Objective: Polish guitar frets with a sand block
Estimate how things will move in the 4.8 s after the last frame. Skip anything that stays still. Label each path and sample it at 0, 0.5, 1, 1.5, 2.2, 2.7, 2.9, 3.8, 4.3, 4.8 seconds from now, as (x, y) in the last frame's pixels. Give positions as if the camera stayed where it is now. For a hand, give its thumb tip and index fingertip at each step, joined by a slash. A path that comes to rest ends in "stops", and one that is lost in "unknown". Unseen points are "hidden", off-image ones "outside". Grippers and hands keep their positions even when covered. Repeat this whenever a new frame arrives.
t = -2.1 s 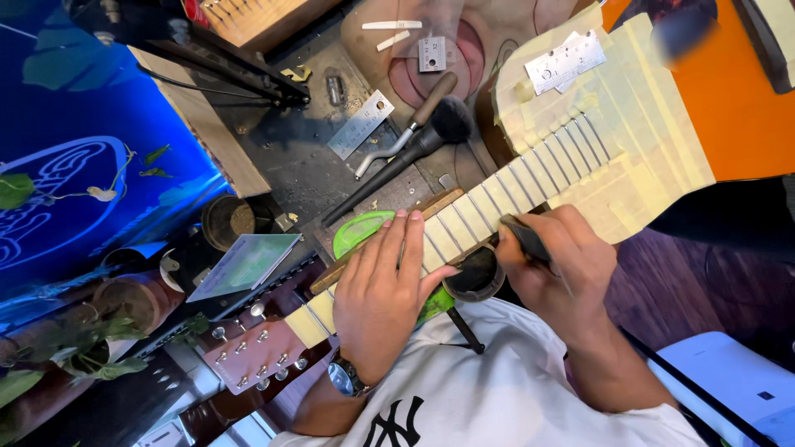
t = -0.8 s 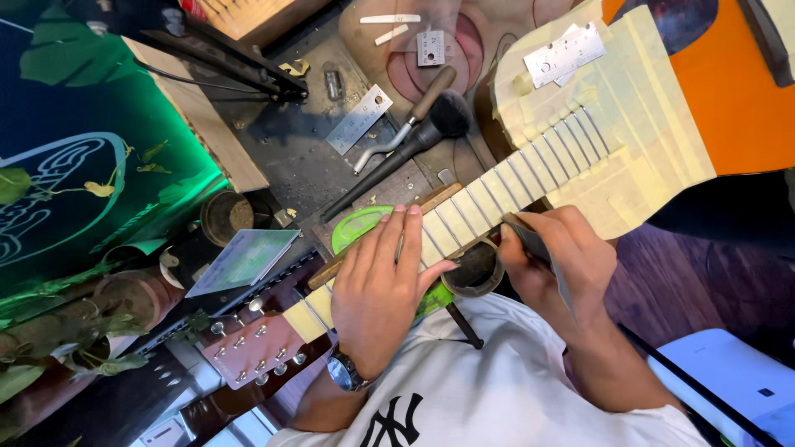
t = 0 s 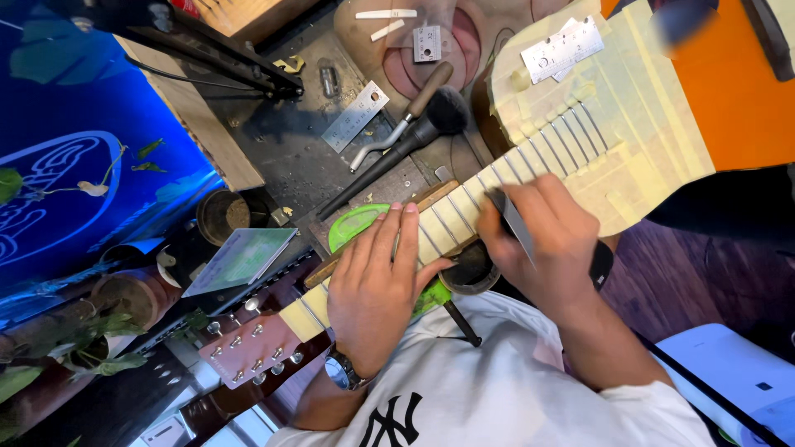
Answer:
small sanding block wrapped in a sandpaper strip: (509, 216) (527, 239) (521, 230) (486, 177) (491, 176) (574, 299) (570, 309) (531, 338) (527, 311) (541, 329)
left hand: (456, 261)/(411, 208) (456, 260)/(410, 205) (455, 262)/(412, 208) (455, 263)/(412, 210) (457, 262)/(412, 208) (456, 261)/(412, 207) (456, 260)/(413, 207) (495, 347)/(490, 311) (481, 307)/(477, 285) (503, 328)/(500, 300)
right hand: (490, 193)/(497, 194) (503, 224)/(514, 216) (502, 209)/(505, 209) (483, 177)/(491, 181) (488, 175)/(501, 190) (541, 281)/(572, 326) (535, 294)/(541, 308) (493, 345)/(492, 322) (565, 354)/(514, 292) (526, 334)/(522, 310)

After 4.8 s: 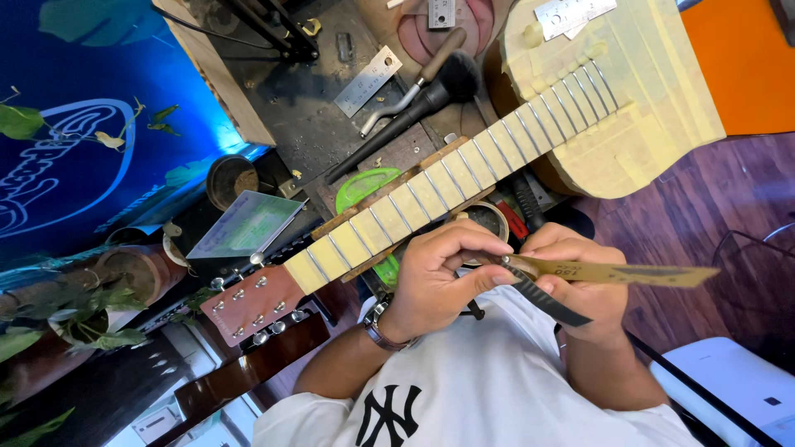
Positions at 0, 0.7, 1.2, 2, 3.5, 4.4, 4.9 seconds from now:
small sanding block wrapped in a sandpaper strip: (547, 274) (554, 271) (552, 281) (550, 286) (547, 303) (526, 260) (535, 208)
left hand: (509, 271)/(506, 244) (527, 281)/(524, 253) (532, 286)/(530, 255) (532, 285)/(529, 264) (503, 272)/(512, 286) (469, 271)/(463, 260) (375, 204)/(369, 198)
right hand: (532, 283)/(527, 260) (553, 273)/(538, 265) (553, 285)/(544, 273) (551, 295)/(542, 278) (502, 280)/(501, 266) (496, 245)/(497, 227) (500, 189)/(513, 184)

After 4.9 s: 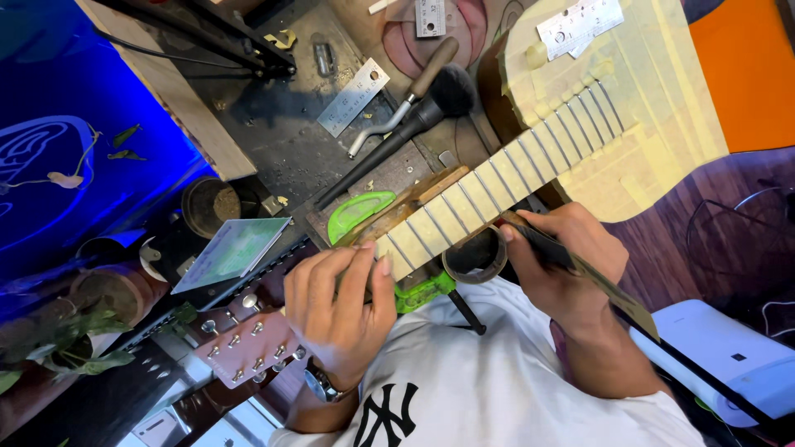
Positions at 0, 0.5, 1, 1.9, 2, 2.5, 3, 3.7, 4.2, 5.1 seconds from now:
small sanding block wrapped in a sandpaper strip: (547, 246) (545, 241) (545, 241) (511, 194) (531, 231) (499, 181) (503, 191) (501, 180) (530, 231) (487, 160)
left hand: (382, 258)/(373, 248) (401, 253)/(376, 231) (414, 254)/(378, 227) (441, 265)/(386, 226) stops
right hand: (509, 225)/(522, 220) (508, 220)/(518, 215) (508, 222)/(519, 217) (489, 180)/(496, 192) (501, 208)/(506, 211) (484, 170)/(492, 182) (483, 176)/(493, 180) (484, 171)/(498, 185) (501, 210)/(514, 207) (479, 162)/(495, 181)

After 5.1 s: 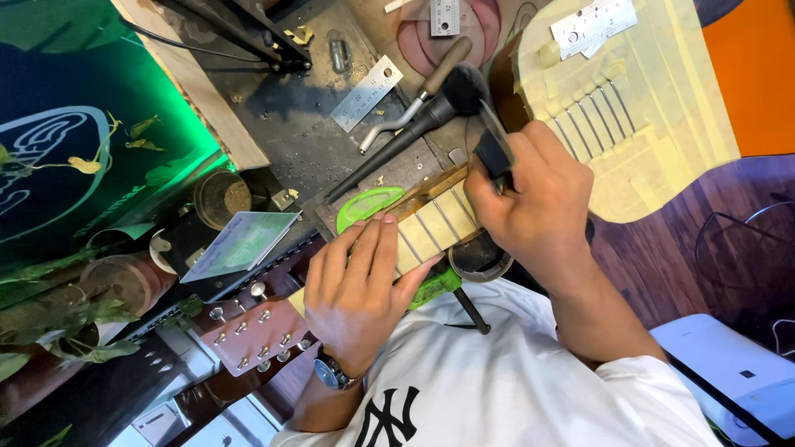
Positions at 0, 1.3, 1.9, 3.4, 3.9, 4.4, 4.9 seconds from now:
small sanding block wrapped in a sandpaper strip: (493, 153) (498, 156) (490, 151) (567, 356) (542, 368) (549, 334) (553, 344)
left hand: (440, 256)/(392, 219) (441, 256)/(392, 219) (441, 256)/(390, 218) (516, 387)/(505, 341) (503, 378)/(490, 346) (502, 334)/(505, 305) (526, 344)/(523, 314)
right hand: (485, 155)/(500, 174) (487, 157)/(507, 177) (486, 156)/(502, 171) (519, 348)/(522, 335) (503, 388)/(500, 354) (625, 336)/(563, 306) (542, 341)/(534, 322)

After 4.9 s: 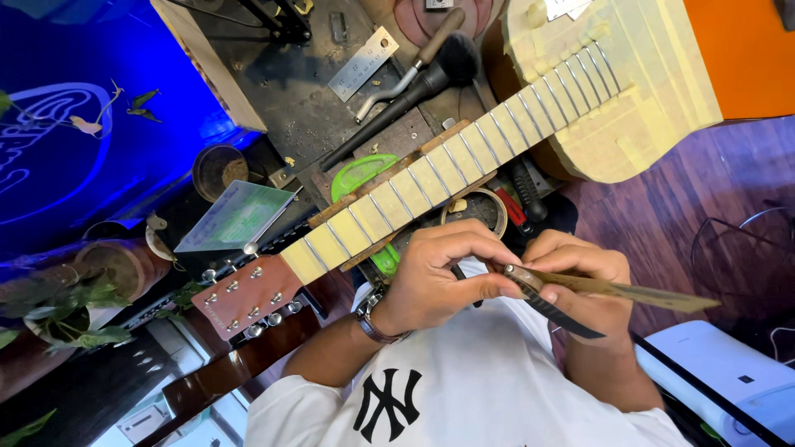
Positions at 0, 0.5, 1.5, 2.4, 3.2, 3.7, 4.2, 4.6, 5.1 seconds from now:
small sanding block wrapped in a sandpaper strip: (544, 291) (541, 290) (501, 291) (533, 199) (477, 120) (497, 163) (517, 195) (483, 141) (471, 127)
left hand: (517, 286)/(514, 258) (523, 287)/(519, 266) (471, 273)/(480, 271) (426, 196)/(404, 167) stops
right hand: (534, 292)/(526, 275) (534, 309)/(531, 276) (490, 270)/(477, 255) (496, 177)/(500, 174) (463, 118)/(480, 141) (471, 141)/(478, 146) (487, 172)/(495, 174) (467, 129)/(481, 146) (467, 124)/(480, 139)

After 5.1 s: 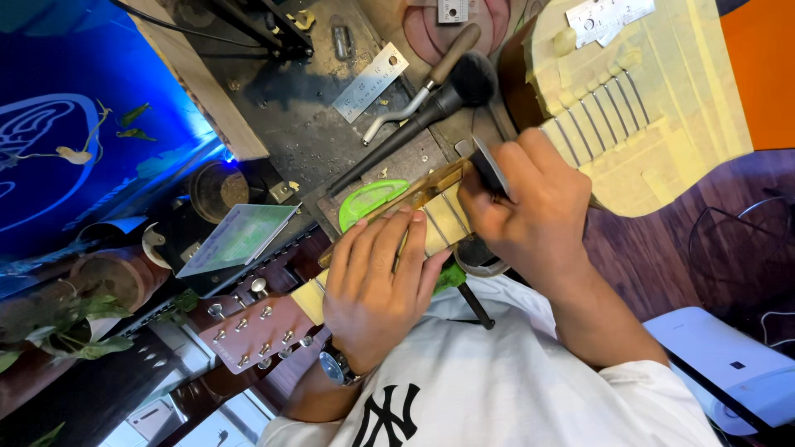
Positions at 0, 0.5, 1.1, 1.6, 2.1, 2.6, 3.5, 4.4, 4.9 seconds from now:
small sanding block wrapped in a sandpaper strip: (489, 170) (526, 234) (532, 239) (530, 235) (498, 187) (480, 163) (526, 234) (580, 295) (541, 352)
left hand: (447, 252)/(422, 218) (445, 252)/(421, 215) (448, 252)/(421, 219) (445, 254)/(421, 220) (446, 255)/(419, 222) (450, 254)/(419, 221) (445, 253)/(420, 217) (450, 254)/(423, 220) (501, 366)/(498, 329)
right hand: (484, 166)/(499, 184) (499, 207)/(507, 207) (503, 216)/(511, 212) (499, 209)/(505, 211) (481, 174)/(495, 185) (476, 168)/(490, 172) (497, 209)/(506, 208) (534, 273)/(543, 292) (498, 356)/(497, 334)

